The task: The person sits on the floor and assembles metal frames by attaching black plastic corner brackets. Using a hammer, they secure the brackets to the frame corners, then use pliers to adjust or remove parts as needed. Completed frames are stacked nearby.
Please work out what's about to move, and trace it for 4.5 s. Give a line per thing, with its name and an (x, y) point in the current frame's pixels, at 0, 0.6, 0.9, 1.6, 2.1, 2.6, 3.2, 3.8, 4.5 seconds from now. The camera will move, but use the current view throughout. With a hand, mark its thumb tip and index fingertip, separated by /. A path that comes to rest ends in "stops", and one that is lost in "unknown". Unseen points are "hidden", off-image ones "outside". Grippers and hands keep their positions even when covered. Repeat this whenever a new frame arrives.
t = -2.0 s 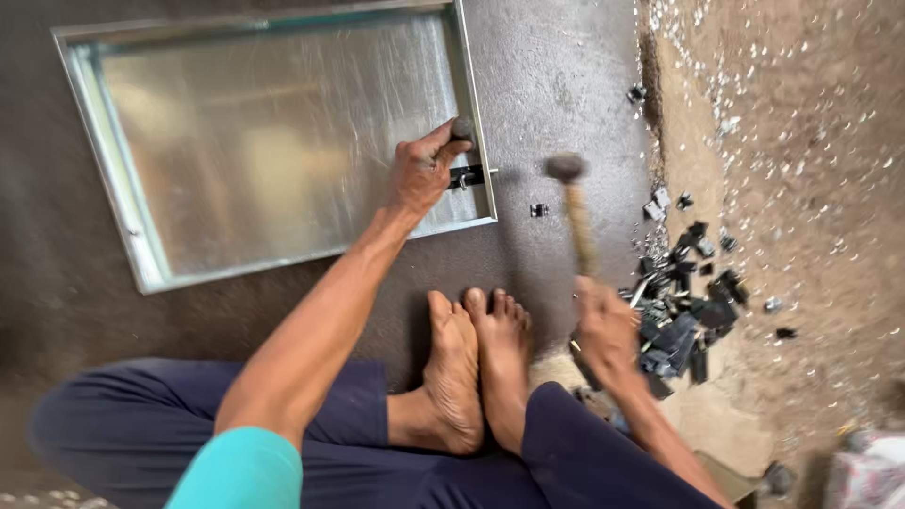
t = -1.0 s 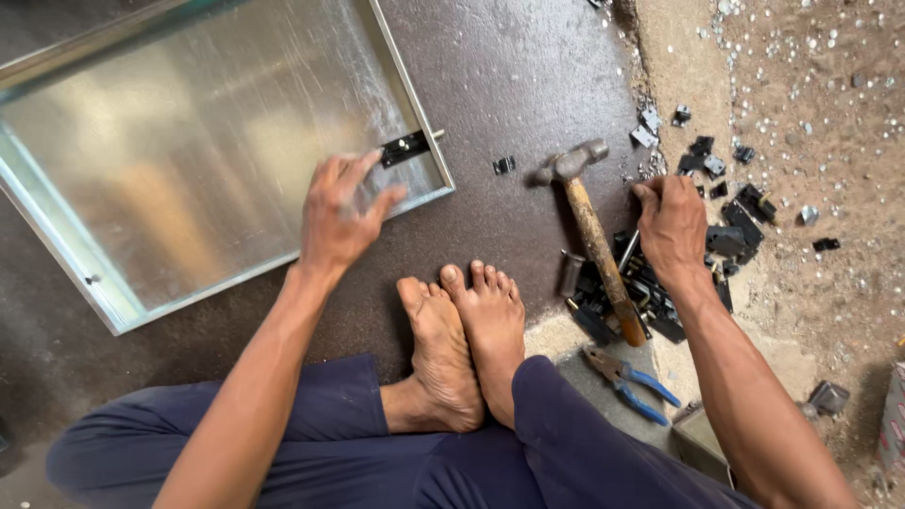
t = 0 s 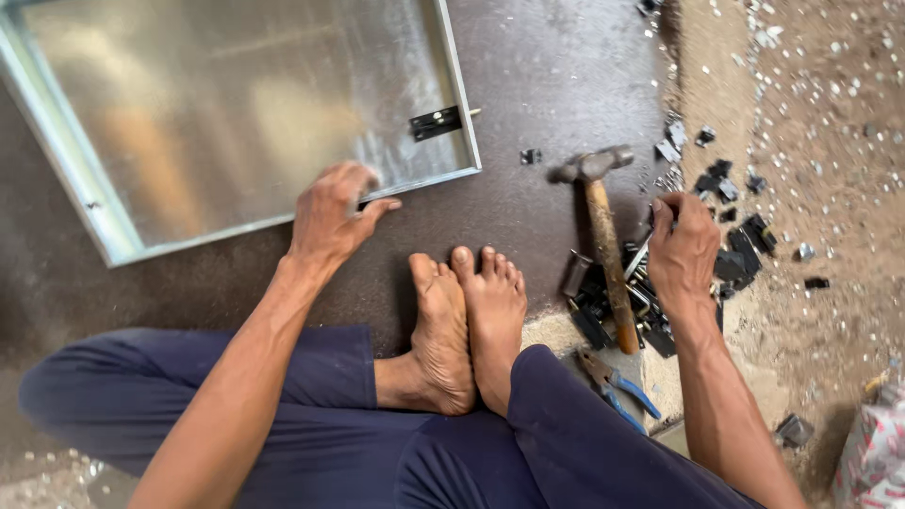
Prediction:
ball-peen hammer with wooden handle: (604, 233) (604, 233) (593, 213) (503, 169) (505, 173) (501, 182) (495, 165) (521, 177) (748, 147)
shallow galvanized metal tray frame: (240, 102) (235, 116) (254, 126) (259, 132) (257, 134) (255, 123) (251, 129) (250, 108) (249, 107)
left hand: (403, 208)/(377, 178) (395, 172)/(370, 158) (412, 185)/(391, 175) (412, 183)/(397, 170) (411, 184)/(398, 170) (413, 182)/(398, 171) (414, 185)/(399, 172) (428, 84)/(409, 72) (413, 71)/(399, 69)
right hand: (656, 204)/(661, 205) (482, 186)/(498, 136) (593, 276)/(625, 267) (517, 244)/(519, 265) (524, 241)/(529, 271) (520, 239)/(526, 264) (520, 236)/(524, 258) (539, 241)/(536, 269) (579, 237)/(570, 232)

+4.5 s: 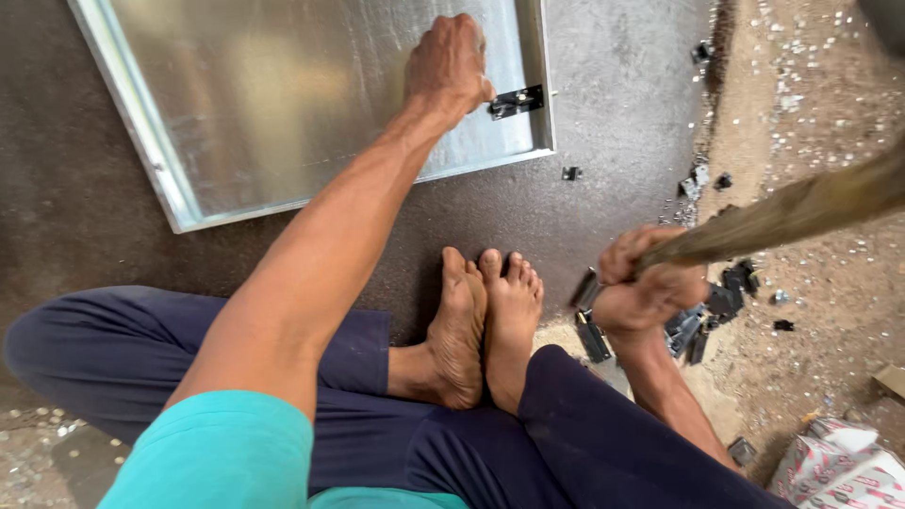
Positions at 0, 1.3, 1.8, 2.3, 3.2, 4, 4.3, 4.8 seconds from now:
ball-peen hammer with wooden handle: (792, 209) (625, 166) stops
shallow galvanized metal tray frame: (314, 78) (317, 48) (333, 31) (326, 120) (320, 113) stops
black sliding bolt latch: hidden hidden hidden hidden (439, 126) (485, 56) (493, 51) (500, 51)
left hand: (480, 77)/(469, 72) (447, 174)/(428, 159) (444, 280)/(399, 132) (446, 243)/(429, 223) (415, 148)/(424, 105) (471, 76)/(472, 53) (480, 70)/(478, 49) (482, 71)/(481, 49)
right hand: (626, 264)/(610, 257) (584, 214)/(597, 200) (566, 217)/(591, 184) (653, 304)/(664, 276) (680, 206)/(683, 203) (529, 67)/(530, 62) (515, 77)/(524, 76) (610, 165)/(648, 141)

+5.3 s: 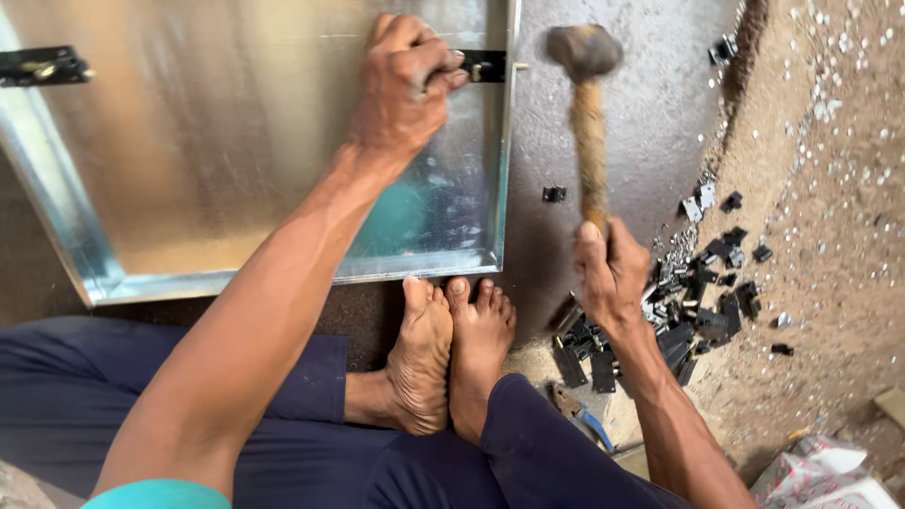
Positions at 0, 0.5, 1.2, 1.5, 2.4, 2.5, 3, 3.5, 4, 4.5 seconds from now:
ball-peen hammer with wooden handle: (590, 148) (527, 125) (740, 191) (763, 204) (609, 190) (641, 154) (648, 103) (663, 195) (640, 218) (658, 161)
black sliding bolt latch: (478, 66) (464, 73) (496, 62) stops
thick dark steel cylinder: (567, 314) (567, 314) (567, 314) (567, 314) (567, 314) (567, 314) (567, 314) (567, 314) (583, 169) (514, 23)
shiny steel rod punch: (647, 302) (647, 302) (647, 302) (619, 241) outside (510, 1) (506, 18) (569, 166) (717, 270) (717, 270)
left hand: (461, 70)/(453, 61) (460, 75)/(449, 71) (579, 318)/(600, 300) (631, 297)/(634, 298) (506, 16)/(514, 1) (504, 20)/(511, 7) (503, 25)/(508, 6) (560, 180)/(543, 148) (580, 177)/(574, 166) (503, 23)/outside
right hand: (588, 228)/(581, 243) (542, 195)/(552, 225) (716, 274)/(683, 296) (730, 295)/(692, 308) (621, 268)/(602, 295) (657, 259)/(625, 283) (627, 226)/(612, 252) (664, 274)/(645, 308) (642, 288)/(628, 319) (645, 272)/(635, 293)

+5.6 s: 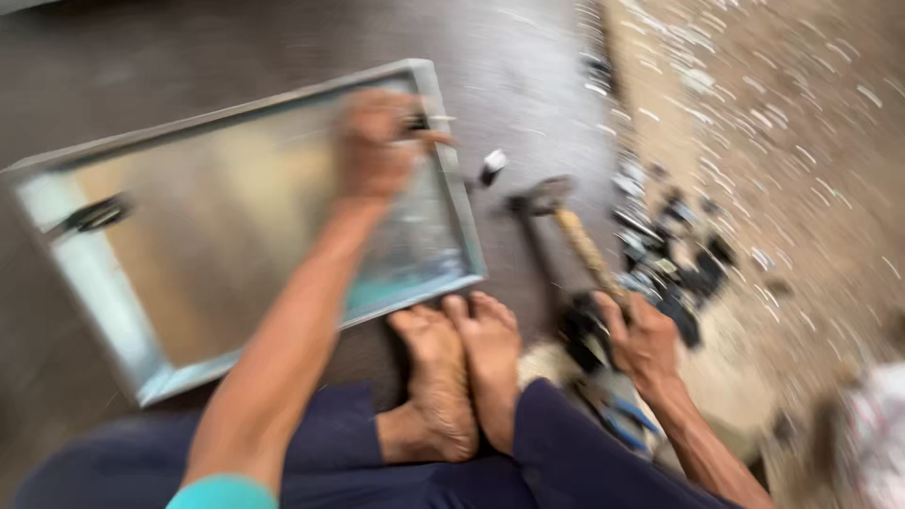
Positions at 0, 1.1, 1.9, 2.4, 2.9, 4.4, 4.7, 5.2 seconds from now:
ball-peen hammer with wooden handle: (583, 247) (560, 266) (563, 264) (579, 265) (481, 168) (533, 124) (473, 177) (520, 201)
left hand: (439, 140)/(422, 121) (395, 312)/(377, 303) (386, 309)/(370, 314) (335, 198)/(315, 178) (397, 103)/(365, 70) unknown
right hand: (591, 301)/(608, 312) (571, 283)/(566, 270) (575, 279)/(595, 254) (598, 326)/(605, 313) (501, 232)/(507, 250) (524, 226)/(518, 244) (517, 234)/(517, 257) (533, 249)/(538, 270)

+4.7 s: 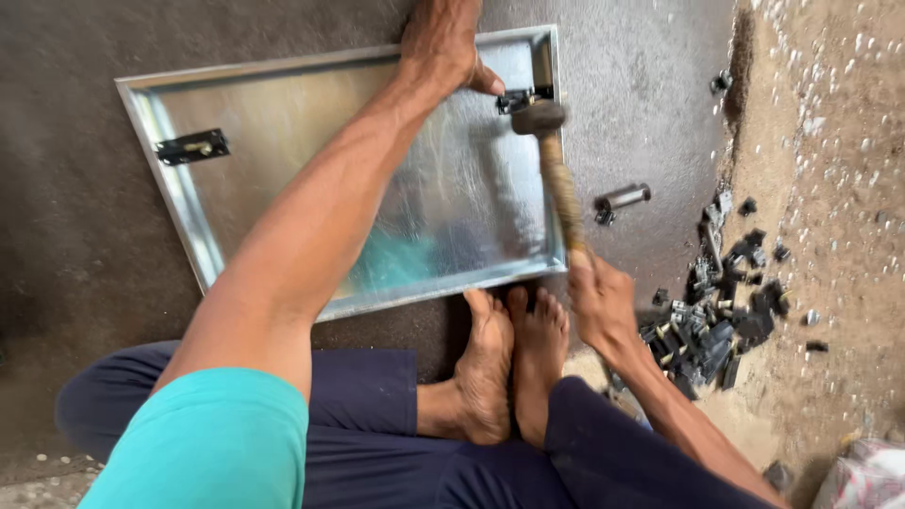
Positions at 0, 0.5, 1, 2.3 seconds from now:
ball-peen hammer with wooden handle: (560, 191) (599, 225) (648, 135) hidden
shallow galvanized metal tray frame: (361, 173) (361, 173) (349, 190) hidden
left hand: (498, 94)/outside (494, 95)/outside (520, 89)/(479, 43) outside
right hand: (593, 258)/(583, 280) (602, 277)/(596, 297) (664, 201)/(666, 232) unknown

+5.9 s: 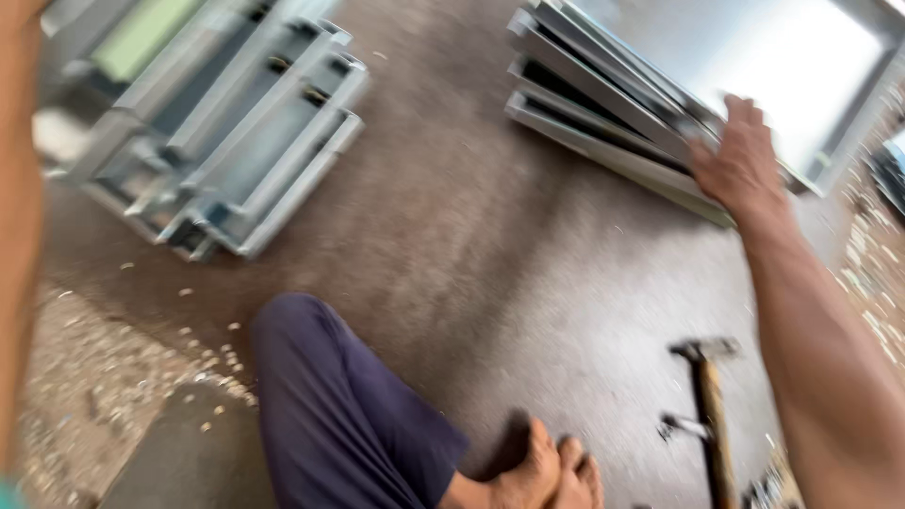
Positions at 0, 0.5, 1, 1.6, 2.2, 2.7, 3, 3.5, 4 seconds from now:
shallow galvanized metal tray frame: (742, 64) (706, 213) (591, 340) (518, 300) stops
left hand: (222, 8)/(212, 13) (612, 347)/(601, 300) (652, 488)/(639, 453) outside (585, 412)/(607, 392) (575, 401)/(584, 397) (574, 418)/(581, 406) (589, 396)/(593, 390) (595, 395)/(602, 392)
right hand: (690, 149)/(724, 118) (674, 316)/(659, 298) outside outside outside outside outside outside (762, 504)/(775, 507)

